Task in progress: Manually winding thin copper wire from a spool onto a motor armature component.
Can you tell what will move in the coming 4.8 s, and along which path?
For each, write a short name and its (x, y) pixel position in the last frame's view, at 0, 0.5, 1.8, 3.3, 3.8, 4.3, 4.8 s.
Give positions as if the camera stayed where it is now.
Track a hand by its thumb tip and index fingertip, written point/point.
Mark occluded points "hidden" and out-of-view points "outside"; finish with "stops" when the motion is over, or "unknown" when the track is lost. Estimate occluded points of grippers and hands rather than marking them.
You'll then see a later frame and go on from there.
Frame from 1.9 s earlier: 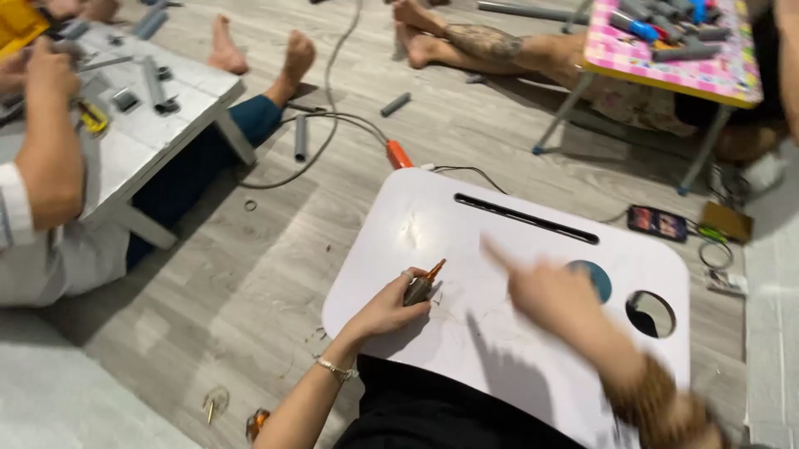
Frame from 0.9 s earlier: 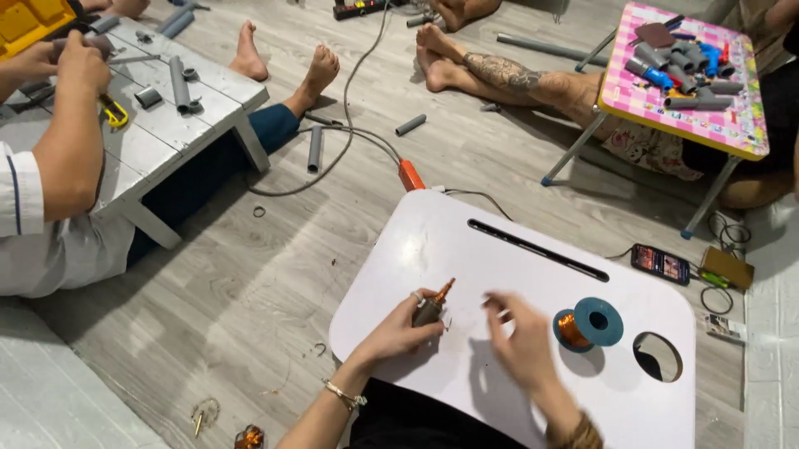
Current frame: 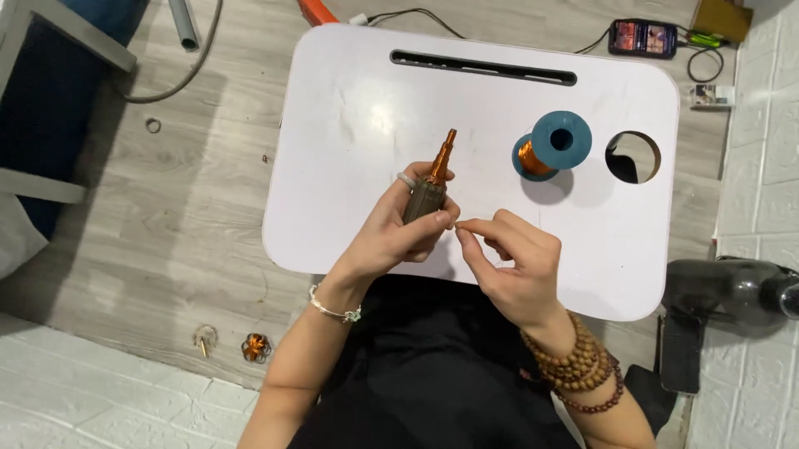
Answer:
motor armature with copper shaft: (429, 192) (430, 192) (454, 216) (457, 234) (450, 220) (457, 235) (455, 229)
thin copper wire strand: (454, 226) (442, 250) hidden hidden (476, 238) (476, 228) (482, 254)
left hand: (447, 214)/(449, 172) (444, 204)/(446, 169) (445, 260)/(447, 175) (462, 251)/(482, 223) (452, 233)/(470, 220) (458, 254)/(480, 234) (454, 241)/(472, 233)
right hand: (461, 225)/(455, 224) (447, 258)/(440, 260) (455, 242)/(447, 245) (484, 242)/(487, 233) (485, 254)/(485, 247) (482, 221)/(486, 215) (494, 265)/(497, 260)

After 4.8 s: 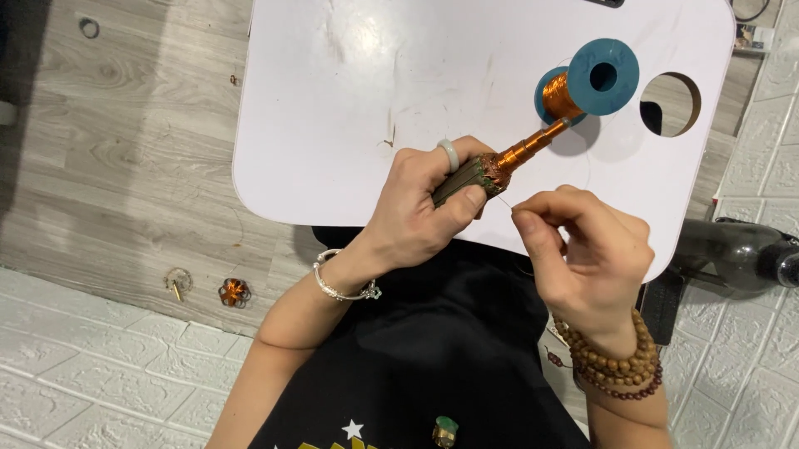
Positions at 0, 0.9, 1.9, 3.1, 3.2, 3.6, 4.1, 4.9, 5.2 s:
motor armature with copper shaft: (482, 177) (478, 181) (478, 224) (482, 200) (483, 201) (480, 188) (461, 205) (299, 70) (322, 106)
thin copper wire strand: (507, 205) (509, 199) hidden (502, 218) (505, 215) hidden hidden (449, 144) (532, 138)
left hand: (483, 196)/(500, 180) (470, 192)/(489, 200) (482, 244)/(453, 236) (487, 222)/(501, 189) (491, 217)/(500, 202) (490, 204)/(493, 200) (460, 232)/(450, 218) (315, 83)/(324, 78) (334, 116)/(340, 103)
right hand: (520, 218)/(525, 214) (533, 199)/(530, 200) (486, 189)/(492, 188) (510, 228)/(507, 227) (508, 215)/(506, 226) (510, 202)/(508, 207) (550, 182)/(552, 168) (548, 173)/(543, 169) (663, 147)/(665, 141)

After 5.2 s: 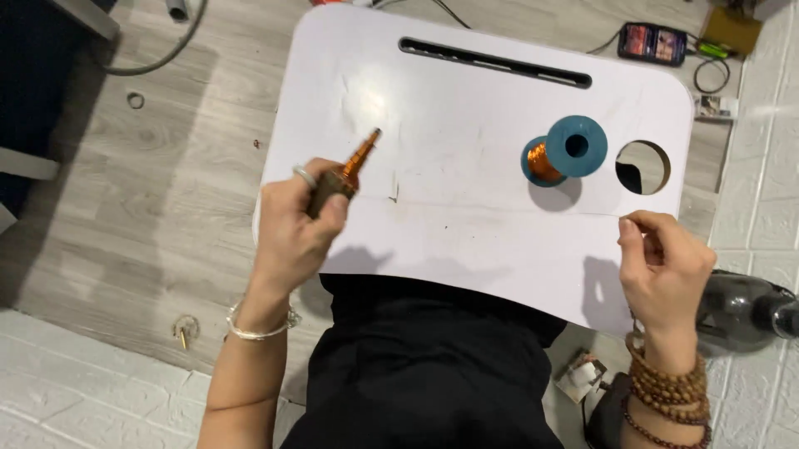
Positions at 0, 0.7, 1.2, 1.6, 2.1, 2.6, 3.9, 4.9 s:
motor armature with copper shaft: (337, 183) (427, 248) (461, 298) (472, 303) (474, 302) (461, 287) (473, 300) (471, 293)
thin copper wire strand: (512, 208) (449, 272) (466, 275) (481, 277) (488, 280) (516, 299) (481, 280) (482, 278)
left hand: (347, 192)/(351, 180) (430, 273)/(432, 249) (459, 318)/(448, 300) (467, 329)/(457, 301) (467, 327)/(445, 308) (457, 306)/(464, 294) (469, 322)/(449, 304) (471, 313)/(455, 297)
right hand: (621, 219)/(622, 214) (456, 292)/(457, 273) (476, 280)/(470, 266) (490, 273)/(492, 274) (498, 274)/(503, 273) (547, 302)/(548, 289) (497, 291)/(489, 280) (499, 287)/(495, 273)

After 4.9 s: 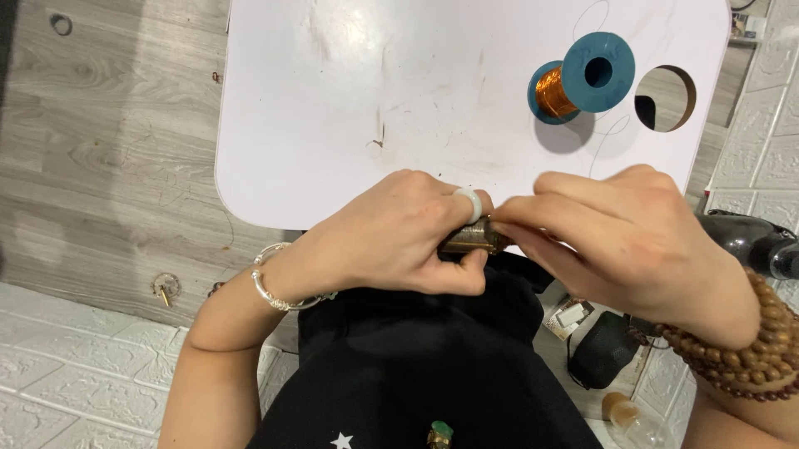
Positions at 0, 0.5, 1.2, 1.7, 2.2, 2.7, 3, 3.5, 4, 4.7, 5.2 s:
motor armature with copper shaft: (476, 237) (485, 247) (497, 258) (485, 210) (464, 171) (478, 182) (487, 197) (491, 219) (476, 187) (491, 239) (509, 249)
thin copper wire strand: (489, 220) (492, 210) (492, 205) (491, 200) (490, 195) (485, 215) (499, 211) (500, 201) (499, 223) (519, 174) (500, 170)
left hand: (475, 260)/(456, 242) (474, 274)/(450, 254) (490, 279)/(460, 253) (479, 230)/(489, 180) (462, 192)/(489, 162) (474, 205)/(472, 172) (482, 218)/(489, 179) (483, 235)/(489, 194) (476, 207)/(464, 179) (490, 258)/(530, 203) (488, 263)/(555, 205)
right hand: (509, 230)/(505, 213) (507, 197)/(504, 193) (498, 190)/(499, 185) (507, 218)/(504, 201) (498, 210)/(497, 212) (496, 229)/(499, 226) (509, 214)/(511, 208) (510, 208)/(514, 203) (516, 236)/(520, 231) (530, 156)/(530, 157) (510, 159)/(510, 163)

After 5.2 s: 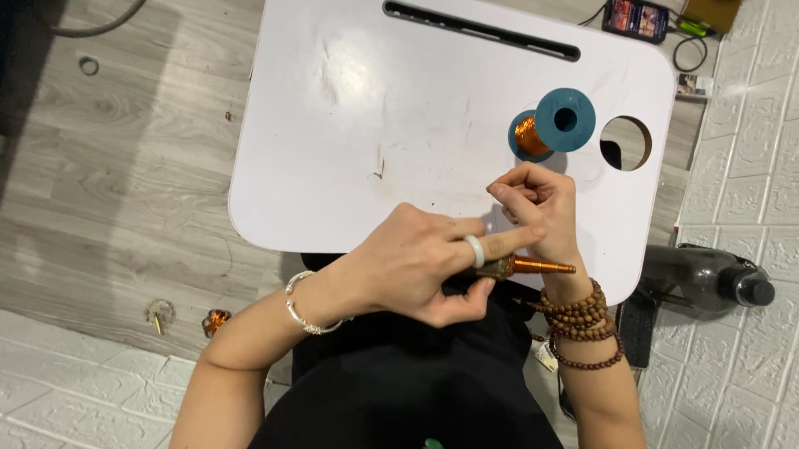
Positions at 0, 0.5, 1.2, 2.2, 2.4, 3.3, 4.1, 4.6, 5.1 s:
motor armature with copper shaft: (497, 266) (496, 273) (493, 246) (474, 233) (463, 222) (458, 177) (473, 197) (482, 239) (491, 260)
thin copper wire strand: (488, 200) (487, 182) hidden hidden hidden (476, 212) (485, 225) (496, 223) (493, 227)
left hand: (479, 279)/(535, 225) (477, 286)/(502, 248) (485, 271)/(501, 225) (469, 250)/(471, 225) (459, 247)/(463, 218) (456, 197)/(456, 169) (468, 213)/(471, 180) (481, 249)/(474, 213) (483, 268)/(477, 241)
right hand: (497, 190)/(497, 194) (495, 173)/(497, 178) (487, 162)/(483, 165) (468, 233)/(471, 185) (477, 218)/(475, 207) (490, 239)/(482, 226) (502, 240)/(498, 233) (507, 226)/(506, 219) (508, 231)/(506, 228)

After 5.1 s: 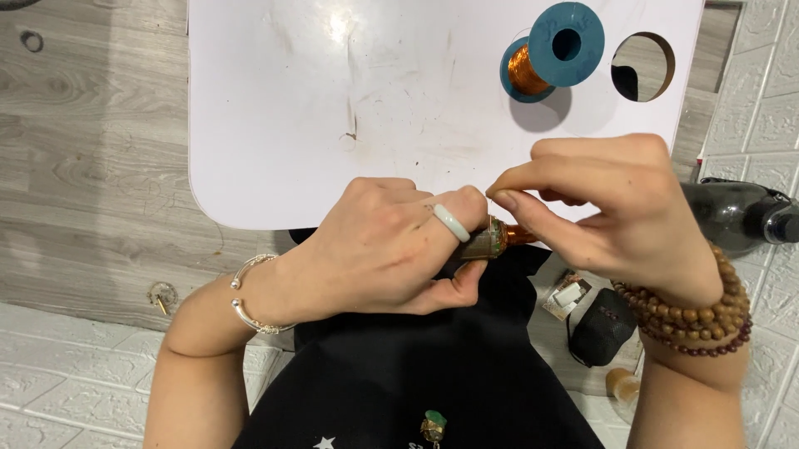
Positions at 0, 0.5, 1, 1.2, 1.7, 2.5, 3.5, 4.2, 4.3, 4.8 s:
motor armature with copper shaft: (486, 239) (501, 271) (507, 265) (503, 249) (467, 229) (456, 170) (460, 149) (497, 148) (498, 149) (504, 152)
thin copper wire strand: (487, 200) (486, 219) (494, 204) hidden hidden hidden hidden (522, 188) (523, 187) (518, 197)
left hand: (478, 249)/(467, 219) (483, 273)/(474, 258) (489, 270)/(481, 248) (488, 266)/(500, 219) (462, 257)/(465, 215) (459, 195)/(452, 157) (460, 171)/(453, 134) (500, 173)/(502, 125) (500, 170)/(499, 125) (511, 174)/(506, 127)
right hand: (506, 204)/(502, 199) (498, 211)/(497, 214) (508, 194)/(505, 193) (512, 180)/(504, 174) (481, 185)/(473, 191) (479, 195)/(474, 196) (488, 194)/(482, 190) (528, 216)/(530, 206) (534, 213)/(532, 205) (526, 226)/(522, 219)

